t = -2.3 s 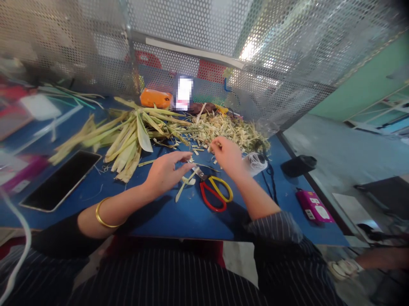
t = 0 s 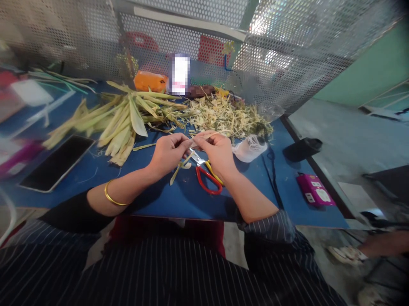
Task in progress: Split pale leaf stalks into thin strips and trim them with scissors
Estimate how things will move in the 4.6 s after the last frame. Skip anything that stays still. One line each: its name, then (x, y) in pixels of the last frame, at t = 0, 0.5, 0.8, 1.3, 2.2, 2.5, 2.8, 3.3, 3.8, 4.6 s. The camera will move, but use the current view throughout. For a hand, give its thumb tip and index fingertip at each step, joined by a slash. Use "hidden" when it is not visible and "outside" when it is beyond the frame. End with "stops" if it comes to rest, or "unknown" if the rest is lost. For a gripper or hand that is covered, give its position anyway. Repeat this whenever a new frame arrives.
pale leaf strip: (202, 136) (204, 135) (202, 134) (203, 137) (201, 132) (197, 130) (191, 130) (173, 125) (180, 125) (184, 135)
scissors with red and yellow handles: (206, 172) (206, 172) (206, 172) (206, 172) (206, 172) (206, 172) (206, 172) (205, 170) (212, 167) (218, 157)
left hand: (193, 141)/(190, 149) (191, 140)/(187, 147) (190, 139)/(186, 146) (192, 142)/(188, 149) (184, 128)/(181, 135) (175, 114)/(172, 118) (187, 128)/(186, 132) (179, 123)/(178, 128) (183, 127)/(180, 131) (189, 134)/(184, 140)
right hand: (195, 137)/(196, 141) (213, 127)/(212, 130) (217, 123)/(211, 129) (206, 132)/(207, 136) (220, 130)/(218, 129) (214, 138)/(214, 142) (203, 140)/(202, 144) (206, 168)/(209, 163) (218, 171)/(213, 158) (209, 165)/(210, 149)

